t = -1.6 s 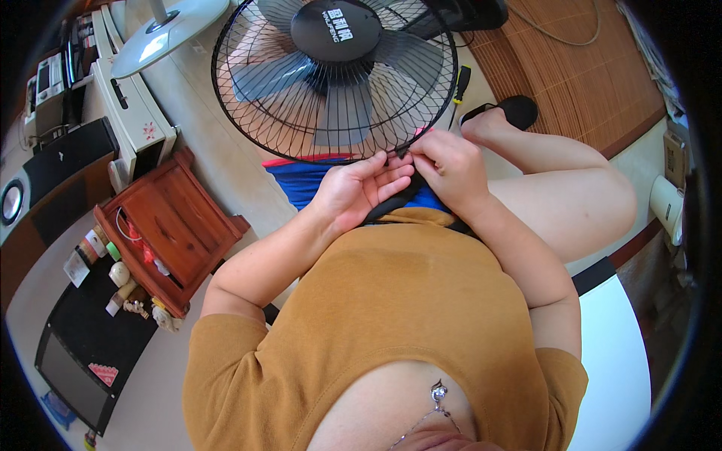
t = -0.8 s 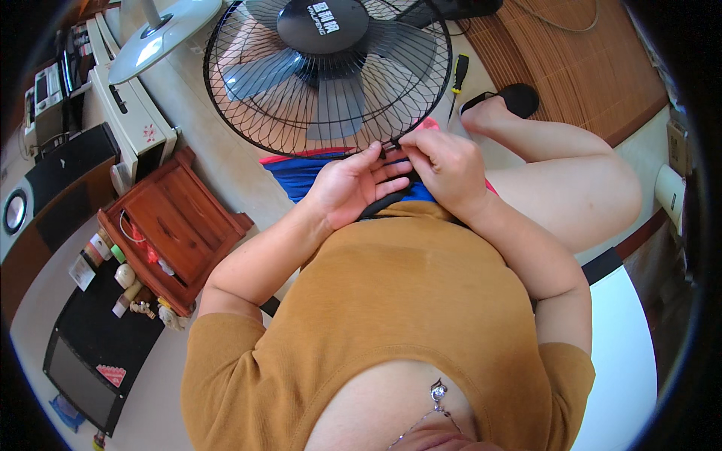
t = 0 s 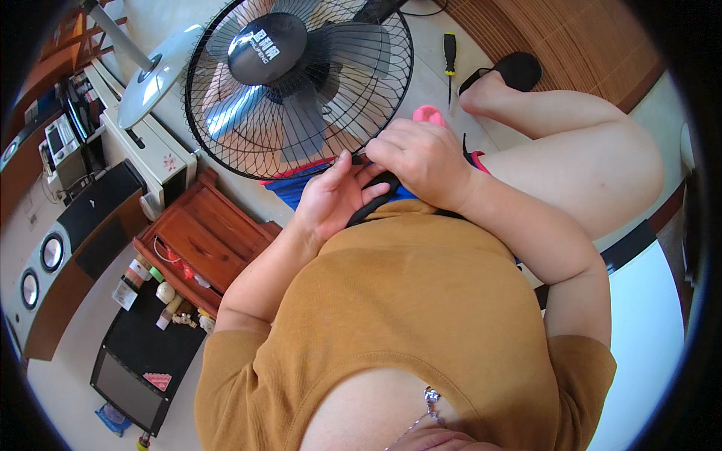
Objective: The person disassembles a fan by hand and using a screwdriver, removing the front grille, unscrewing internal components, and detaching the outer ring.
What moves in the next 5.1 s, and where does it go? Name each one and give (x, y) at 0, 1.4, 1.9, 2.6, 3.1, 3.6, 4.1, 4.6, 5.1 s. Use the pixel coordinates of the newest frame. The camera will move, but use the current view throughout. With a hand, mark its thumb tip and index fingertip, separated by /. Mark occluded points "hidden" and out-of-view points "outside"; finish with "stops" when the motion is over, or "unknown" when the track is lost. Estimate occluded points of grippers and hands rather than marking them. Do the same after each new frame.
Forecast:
black table fan with translucent blades: (302, 79) (298, 76) (299, 75) (293, 81) (287, 75) (289, 72) (297, 73) stops
black wire front grille with rim and logo disc: (267, 48) (266, 45) (268, 46) (277, 43) (285, 42) (286, 46) (289, 48) (283, 57) (280, 55)
left hand: (341, 149)/(374, 149) (344, 143)/(377, 146) (344, 143)/(380, 146) (366, 134)/(401, 142) (373, 133)/(408, 145) (338, 209)/(360, 199) (213, 21)/(226, 28) stops
right hand: (381, 160)/(383, 158) (387, 158)/(380, 151) (385, 157)/(377, 149) (380, 153)/(379, 143) (384, 154)/(379, 138) (381, 160)/(376, 146) (377, 166)/(372, 153) stops

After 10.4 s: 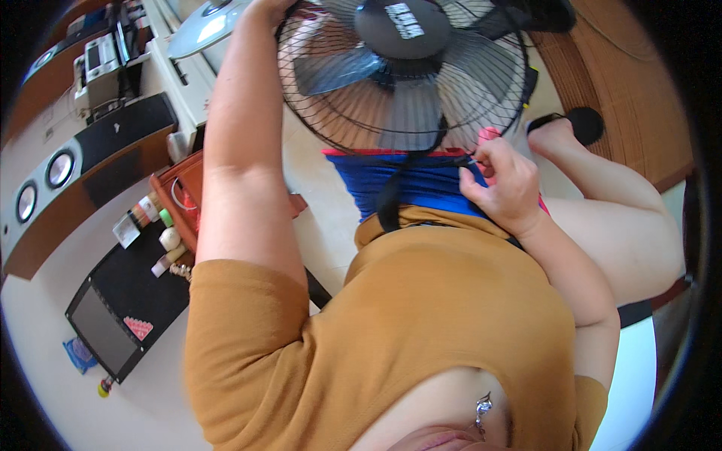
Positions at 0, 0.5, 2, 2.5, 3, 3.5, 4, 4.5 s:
left hand: outside outside (285, 101)/(293, 88) (334, 150)/(313, 125) (336, 150)/(319, 127) (431, 162)/(443, 163) (433, 156)/(453, 163) (446, 163)/(463, 163)
right hand: (470, 171)/(481, 158) (466, 171)/(473, 165) (462, 170)/(470, 167) (463, 171)/(471, 168) (461, 169)/(472, 167) (459, 170)/(471, 166) (459, 174)/(470, 169) (460, 186)/(465, 175)

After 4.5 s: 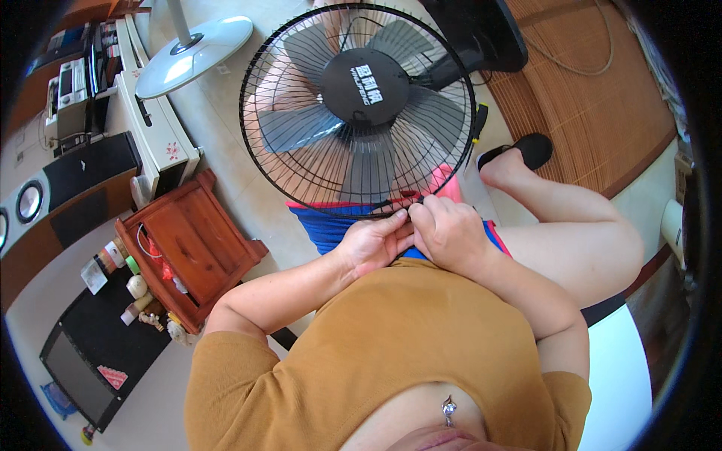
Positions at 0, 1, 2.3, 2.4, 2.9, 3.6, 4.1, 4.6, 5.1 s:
black wire front grille with rim and logo disc: (365, 87) (379, 84) (355, 77) (352, 78) (349, 77) (349, 78) (348, 79) (348, 77) (351, 74)
yellow and black screwdriver: (477, 133) hidden (573, 127) (551, 180) (503, 180) (499, 169) (491, 172) (496, 174) (498, 171)
right hand: (417, 229)/(421, 219) (439, 227)/(436, 217) (598, 117)/(593, 112) (581, 165)/(576, 148) (530, 170)/(527, 161) (531, 144)/(527, 137) (520, 145)/(516, 145) (524, 149)/(522, 151) (528, 150)/(525, 146)

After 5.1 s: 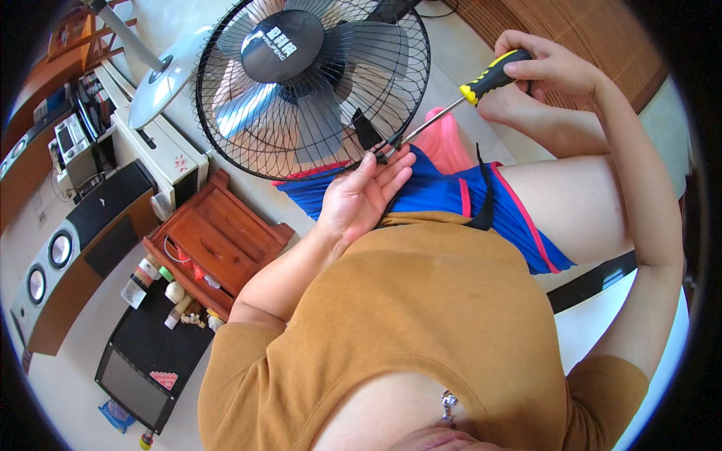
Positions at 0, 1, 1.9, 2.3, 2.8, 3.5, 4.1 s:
black wire front grille with rim and logo disc: (282, 46) (275, 41) (273, 40) (273, 39) (287, 33) (298, 24) (314, 18)
left hand: (365, 151)/(392, 147) (358, 142)/(394, 130) (368, 145)/(398, 157) (383, 149)/(399, 154) (376, 146)/(407, 154) (378, 149)/(406, 152) (378, 149)/(402, 160)
right hand: (501, 63)/(501, 62) (490, 62)/(497, 70) (492, 57)/(491, 59) (489, 55)/(490, 57) (492, 61)/(488, 53) (489, 47)/(492, 57) (482, 41)/(488, 59)

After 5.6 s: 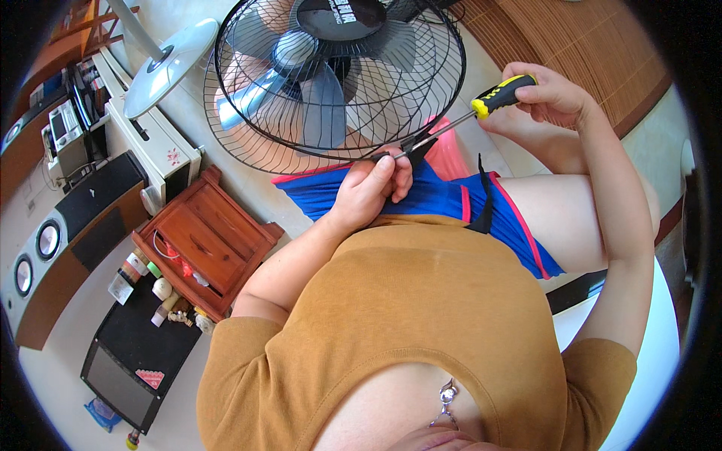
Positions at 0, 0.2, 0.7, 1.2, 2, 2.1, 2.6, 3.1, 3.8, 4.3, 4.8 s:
black wire front grille with rim and logo disc: (341, 16) (342, 17) (339, 16) (339, 16) (342, 14) (344, 15) (372, 14) (363, 7) (387, 7) (396, 7) outside
yellow and black screwdriver: (481, 108) (482, 114) (478, 119) (479, 117) (482, 116) (484, 118) (478, 137) (493, 145) (491, 170) (487, 188) (521, 174)
left hand: (385, 157)/(403, 164) (383, 156)/(403, 163) (377, 154)/(398, 166) (374, 150)/(396, 169) (376, 150)/(400, 165) (379, 150)/(405, 161) (376, 151)/(410, 144) (368, 151)/(407, 143) (361, 143)/(401, 144) (358, 144)/(407, 143) (397, 91)/(451, 100)
right hand: (509, 82)/(507, 92) (507, 88)/(512, 100) (515, 122)/(505, 108) (511, 120)/(498, 101) (512, 127)/(507, 104) (513, 127)/(504, 105) (502, 146)/(490, 125) (511, 154)/(508, 144) (496, 185)/(490, 161) (490, 199)/(485, 180) (519, 185)/(513, 165)

